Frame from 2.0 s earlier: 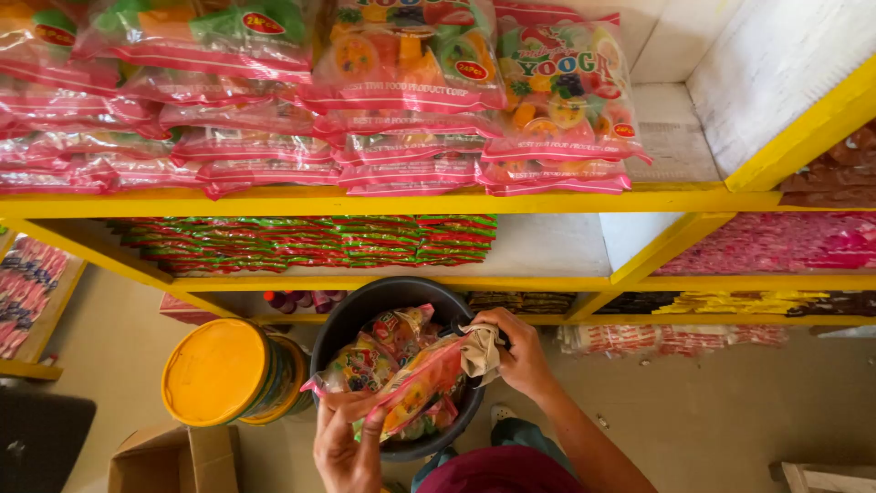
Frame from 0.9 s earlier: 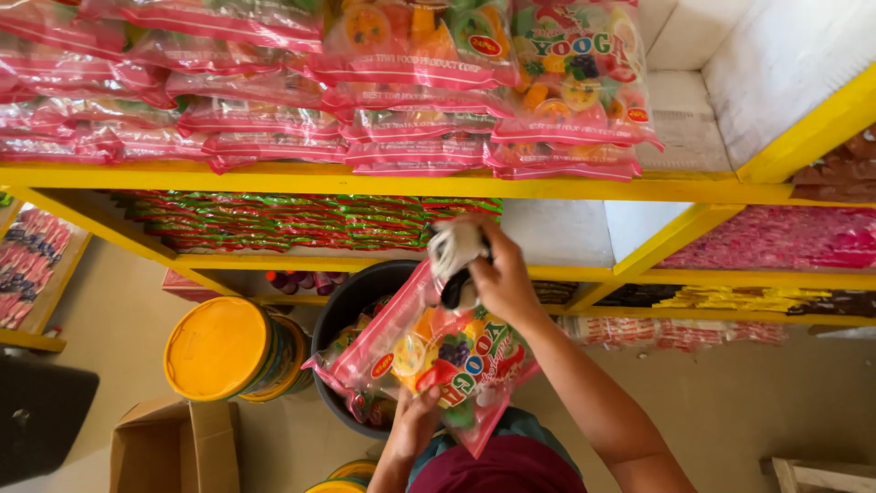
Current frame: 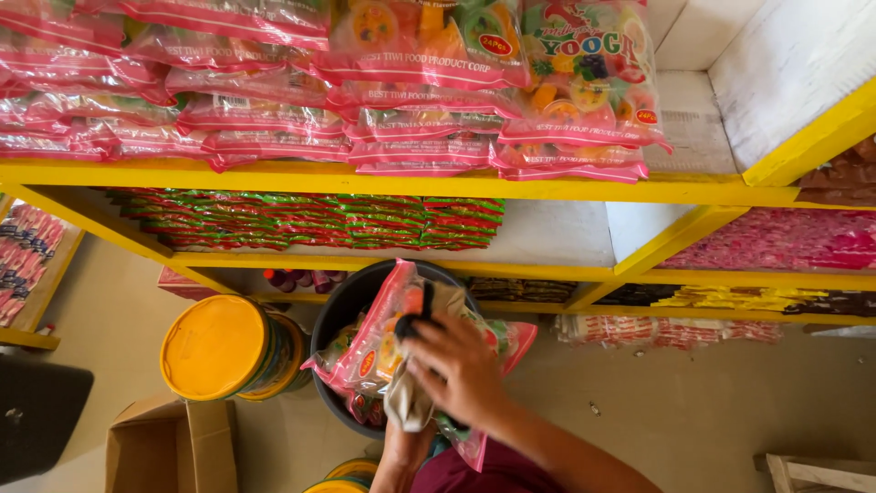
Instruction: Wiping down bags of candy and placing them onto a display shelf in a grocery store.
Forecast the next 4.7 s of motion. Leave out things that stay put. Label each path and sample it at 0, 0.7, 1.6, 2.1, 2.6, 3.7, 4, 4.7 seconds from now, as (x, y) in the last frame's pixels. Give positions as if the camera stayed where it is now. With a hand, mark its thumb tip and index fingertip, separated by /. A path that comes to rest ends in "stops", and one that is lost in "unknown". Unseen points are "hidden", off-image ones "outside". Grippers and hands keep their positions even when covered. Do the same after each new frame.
pink Yooga candy bag: (411, 353) (384, 341) (321, 407) (313, 405) (329, 404) (468, 343) (528, 325) (550, 383)
white cloth with black trim: (412, 381) (407, 388) (440, 345) (458, 351) (473, 357) (478, 367) (480, 372) hidden
left hand: (420, 385)/(425, 367) (390, 369)/(406, 353) (318, 432)/(320, 423) (303, 426)/(311, 413) (318, 426)/(329, 415) (455, 389)/(452, 349) (473, 407)/(485, 390) (533, 384)/(540, 354)
right hand: (409, 362)/(406, 339) (418, 382)/(409, 354) (451, 332)/(453, 320) (488, 336)/(481, 349) (521, 350)/(506, 356) (529, 362)/(514, 354) (559, 361)/(570, 304) (590, 398)/(583, 331)

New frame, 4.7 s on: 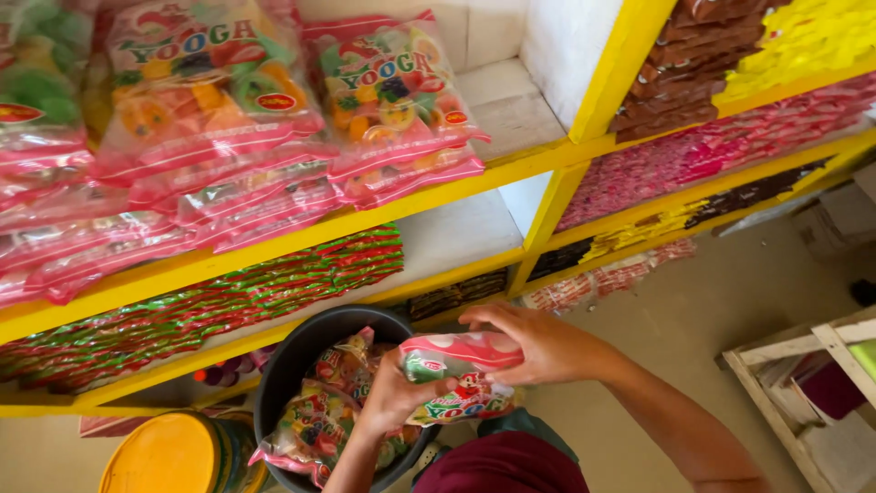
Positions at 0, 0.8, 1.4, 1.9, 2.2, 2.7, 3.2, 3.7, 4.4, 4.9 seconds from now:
pink Yooga candy bag: (461, 379) (436, 364) (453, 367) (451, 382) (445, 383) (443, 384) (433, 380) (445, 378) (451, 386) (461, 376)
left hand: (451, 387)/(449, 355) (380, 343)/(397, 340) (419, 380)/(395, 345) (421, 383)/(418, 356) (413, 379)/(405, 348) (413, 394)/(391, 342) (405, 392)/(386, 337) (417, 400)/(385, 340) (410, 387)/(420, 380) (427, 360)/(424, 344)
right hand: (496, 379)/(468, 321) (500, 350)/(477, 313) (499, 371)/(491, 344) (499, 400)/(479, 355) (487, 394)/(473, 381) (482, 366)/(464, 374) (482, 386)/(466, 371) (483, 373)/(474, 362) (492, 395)/(472, 352) (491, 373)/(477, 340)

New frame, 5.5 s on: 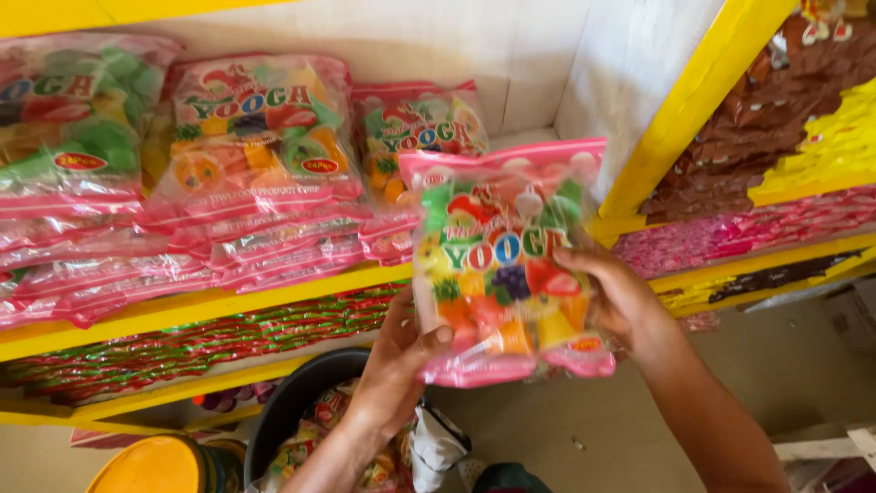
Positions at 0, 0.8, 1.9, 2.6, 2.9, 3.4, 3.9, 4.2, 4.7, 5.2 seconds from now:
pink Yooga candy bag: (506, 263) (433, 144) (424, 140) (433, 133) (442, 203) stops
white cloth with black trim: (437, 445) (437, 445) (437, 445) (437, 445) (437, 445) (437, 445) (434, 426) (428, 422) (393, 475) (389, 472)
left hand: (447, 339)/(429, 281) (392, 224)/(392, 201) (370, 217)/(373, 203) (366, 215)/(368, 200) (362, 219)/(353, 211) (374, 457)/(364, 439) (385, 483)/(388, 476) (394, 482)/(389, 466) (375, 478)/(386, 469) (361, 473)/(362, 469)
right hand: (564, 261)/(545, 235) (470, 85)/(483, 113) (346, 20)/(343, 26) (386, 38)/(399, 51) (504, 95)/(502, 73) (486, 315)/(486, 305) (446, 447)/(449, 390) (445, 439)/(453, 410) (424, 444)/(423, 438) (417, 421)/(415, 426)

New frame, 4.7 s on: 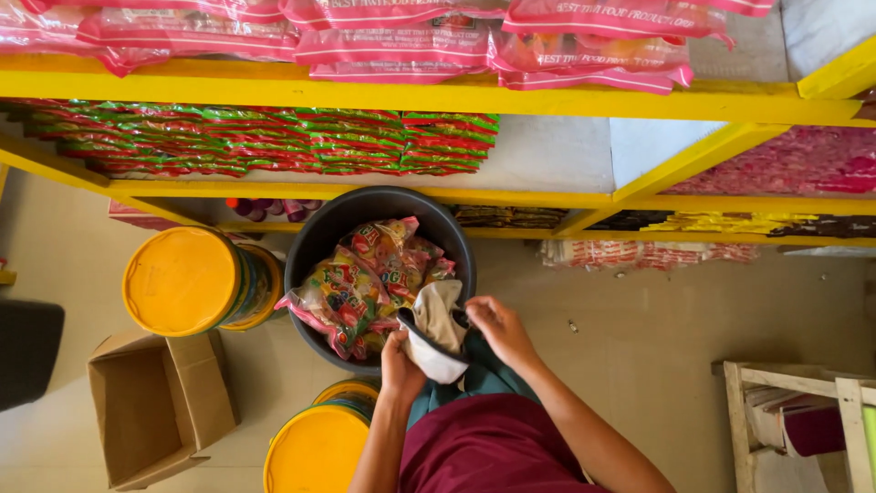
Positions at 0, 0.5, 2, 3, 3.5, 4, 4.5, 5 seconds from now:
white cloth with black trim: (437, 333) (434, 329) (479, 299) (527, 333) (486, 394) (643, 375) (657, 318) (672, 260)
pink Yooga candy bag: (337, 301) (337, 301) (322, 299) (343, 305) (446, 325) (594, 352) (663, 362) (676, 328)
left hand: (407, 328)/(419, 323) (395, 320)/(395, 317) (339, 337)/(306, 333) (340, 301)/(344, 304) (385, 332)/(396, 320) (443, 363)/(449, 368) (503, 267)/(520, 260) (511, 279)/(527, 312)
right hand: (467, 310)/(465, 304) (466, 287)/(461, 291) (498, 281)/(486, 282) (538, 306)/(516, 308) (528, 334)/(472, 328) (597, 315)/(571, 281) (601, 314)/(591, 297) (597, 299)/(600, 250)

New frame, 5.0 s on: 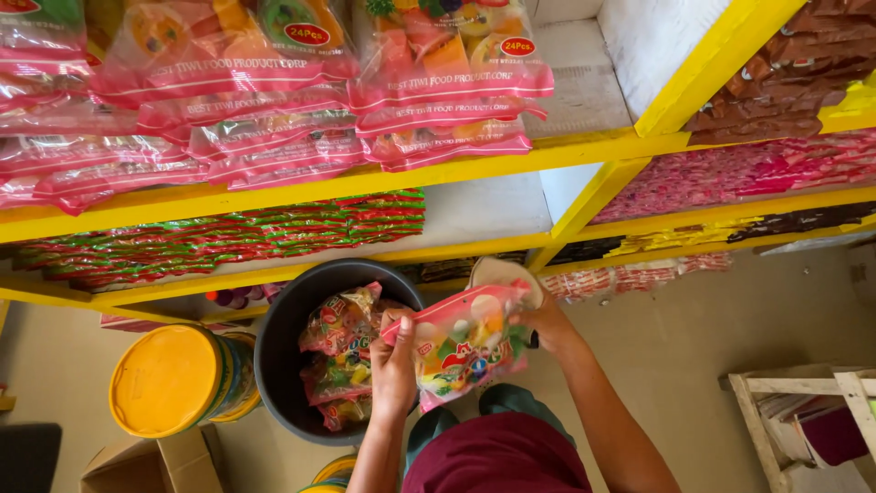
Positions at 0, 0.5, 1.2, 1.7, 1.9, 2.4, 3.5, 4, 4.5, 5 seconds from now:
white cloth with black trim: (504, 285) (415, 360) (461, 391) (468, 381) (456, 394) (479, 389) (497, 355) (488, 329) (430, 421) (440, 415)
pink Yooga candy bag: (463, 342) (447, 339) (382, 397) (427, 374) (365, 386) (426, 402) (410, 398) (396, 386) (330, 484) (360, 443)
left hand: (404, 321)/(424, 346) (446, 345)/(452, 340) (447, 395)/(453, 384) (428, 381)/(426, 376) (454, 386)/(452, 381) (429, 398)/(427, 396) (371, 419)/(371, 419) (337, 427)/(338, 425) (415, 424)/(410, 420) (411, 425)/(406, 421)
right hand: (509, 322)/(508, 278) (424, 384)/(418, 334) (451, 392)/(440, 360) (477, 376)/(462, 356) (450, 392)/(439, 365) (490, 385)/(470, 371) (500, 345)/(481, 336) (492, 319)/(469, 304) (416, 423)/(398, 398) (429, 413)/(429, 401)

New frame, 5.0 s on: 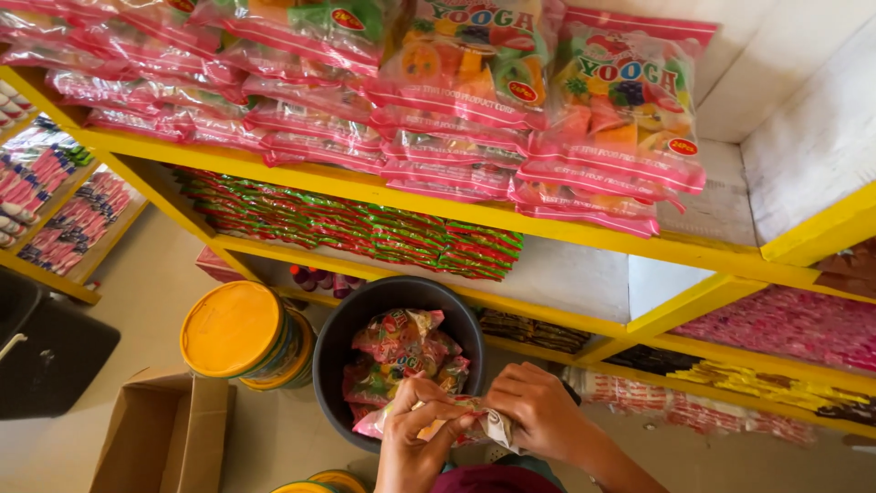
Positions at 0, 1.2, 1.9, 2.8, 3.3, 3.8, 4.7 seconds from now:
white cloth with black trim: (498, 427) (538, 367) (523, 301) (426, 344) (410, 357) (450, 328) (455, 343)
pink Yooga candy bag: (424, 418) (431, 392) (456, 370) (464, 365) (466, 365) (466, 373) (455, 368)
left hand: (472, 423)/(470, 417) (353, 413)/(352, 413) (462, 422)/(462, 384) (439, 386)/(444, 368) (452, 398)/(458, 386) (454, 400)/(419, 349) (437, 391)/(419, 337)
right hand: (489, 422)/(493, 410) (513, 349)/(517, 342) (503, 285)/(509, 281) (437, 343)/(427, 312) (419, 359)/(419, 334) (455, 337)/(455, 325) (489, 364)/(487, 321)

